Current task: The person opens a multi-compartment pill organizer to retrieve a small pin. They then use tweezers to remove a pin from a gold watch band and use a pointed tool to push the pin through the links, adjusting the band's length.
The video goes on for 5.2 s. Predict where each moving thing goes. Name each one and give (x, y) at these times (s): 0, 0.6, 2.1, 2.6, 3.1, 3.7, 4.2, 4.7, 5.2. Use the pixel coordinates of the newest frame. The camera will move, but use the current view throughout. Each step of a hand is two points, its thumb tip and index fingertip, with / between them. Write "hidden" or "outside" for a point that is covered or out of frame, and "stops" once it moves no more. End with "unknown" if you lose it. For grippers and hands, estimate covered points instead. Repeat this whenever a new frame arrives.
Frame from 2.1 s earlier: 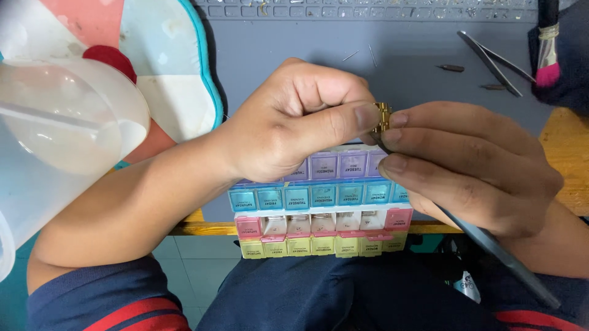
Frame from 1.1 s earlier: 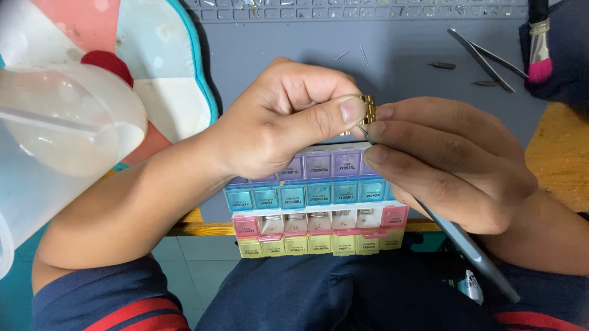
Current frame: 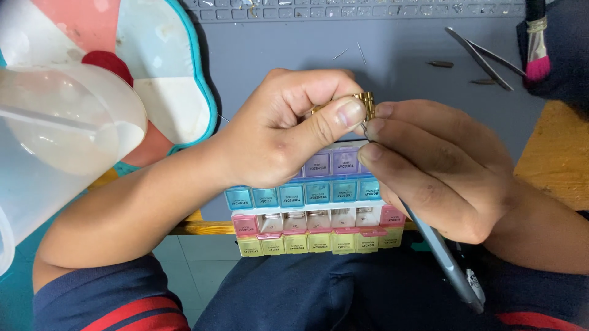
gold wristwatch with clasp: (364, 104) (360, 107) (372, 123) (373, 122) (376, 122) (367, 122) (367, 123) (367, 123) (371, 122)
gray pointed pin tool: (425, 230) (427, 232) (418, 113) stops
left hand: (357, 106)/(348, 138) (351, 107)/(339, 138) (363, 114)/(337, 139) (364, 111)/(335, 137) (365, 118)/(337, 138) (357, 114)/(337, 144) (357, 113)/(338, 144) (358, 115)/(338, 142) (360, 122)/(343, 139)
right hand: (380, 190)/(370, 149) (371, 161)/(364, 149) (367, 128)/(369, 105) (371, 123)/(367, 106) (373, 127)/(374, 103) (368, 132)/(370, 107) (369, 130)/(370, 108) (369, 127)/(372, 106) (372, 120)/(370, 108)

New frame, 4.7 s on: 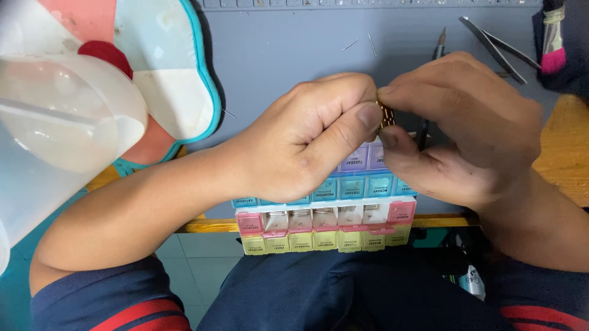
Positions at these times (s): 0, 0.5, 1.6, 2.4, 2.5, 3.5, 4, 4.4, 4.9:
gold wristwatch with clasp: (382, 115) (386, 115) (368, 133) (364, 142) (363, 142) (361, 147) (366, 140) (363, 135) (372, 133)
gold watch band section: (388, 116) (394, 117) (387, 132) (384, 141) (383, 141) (379, 145) (384, 138) (381, 136) (392, 132)
left hand: (376, 106)/(350, 135) (379, 114)/(356, 132) (367, 147)/(357, 132) (364, 152)/(361, 132) (363, 153)/(363, 132) (362, 156)/(361, 140) (367, 150)/(365, 128) (368, 146)/(351, 133) (373, 151)/(380, 115)
right hand: (384, 120)/(386, 98) (385, 113)/(383, 100) (379, 144)/(387, 107) (372, 151)/(383, 117) (372, 153)/(383, 119) (383, 156)/(383, 135) (381, 150)/(386, 121) (381, 148)/(379, 119) (386, 137)/(390, 116)

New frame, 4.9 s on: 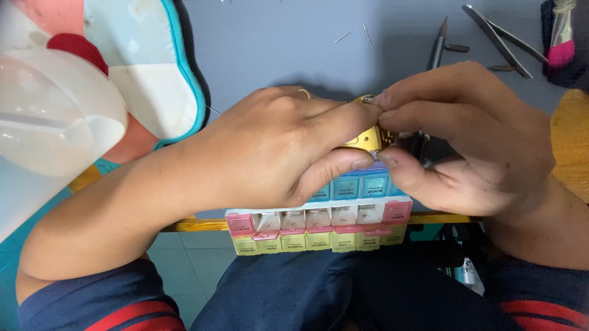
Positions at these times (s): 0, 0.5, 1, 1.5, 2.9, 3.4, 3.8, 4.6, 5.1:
gold wristwatch with clasp: (366, 139) (365, 140) (363, 144) (360, 133) (359, 119) (368, 127) (371, 121) (369, 113) (370, 113)
gold watch band section: (387, 137) (385, 139) (384, 152) (399, 144) (409, 127) (403, 147) (416, 145) (399, 156) (395, 157)
left hand: (366, 160)/(375, 119) (363, 162)/(346, 140) (364, 152)/(351, 151) (372, 145)/(354, 158) (375, 138)/(353, 153) (377, 151)/(365, 163) (376, 148)/(367, 157) (372, 154)/(362, 149) (372, 148)/(359, 151)
right hand: (381, 143)/(386, 120) (384, 152)/(380, 119) (388, 165)/(379, 127) (400, 163)/(392, 119) (391, 140)/(402, 104) (387, 160)/(405, 131) (389, 164)/(398, 128) (394, 163)/(400, 135) (380, 169)/(393, 133)

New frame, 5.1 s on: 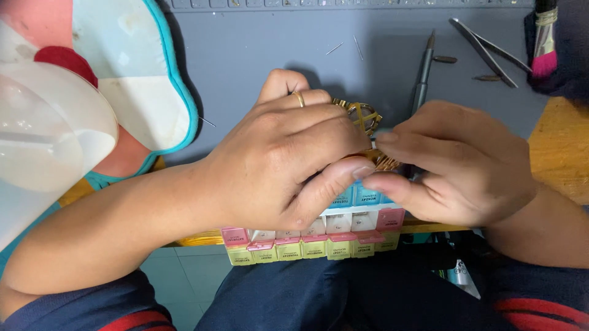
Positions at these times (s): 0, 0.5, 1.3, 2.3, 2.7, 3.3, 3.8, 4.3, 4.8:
gold wristwatch with clasp: (362, 120) (356, 125) (360, 116) (327, 120) (304, 102) (283, 99) stops
gold watch band section: (387, 163) hidden hidden (402, 52) (423, 55) (423, 55) (423, 55) (423, 55) hidden
multicolored pill organizer: (315, 222) (315, 222) (315, 222) (315, 222) (315, 222) (313, 234) (316, 222) (314, 230) (333, 237)
wooden desk drawer: (202, 239) (202, 239) (202, 239) (202, 239) (202, 239) (202, 239) (202, 239) (202, 239) (330, 268)
left hand: (364, 157)/(351, 159) (375, 155)/(358, 163) (376, 164)/(374, 170) (326, 138)/(338, 129) (250, 150)/(248, 134) (304, 280)/(290, 258) (308, 268)/(330, 231) (295, 310)/(273, 271) (278, 288)/(244, 256)
right hand: (373, 176)/(385, 139) (376, 161)/(372, 134) (371, 168)/(389, 152) (410, 95)/(411, 64) (476, 159)/(463, 145) (350, 277)/(349, 245) (352, 264)/(330, 238) (346, 287)/(365, 258) (392, 286)/(393, 247)

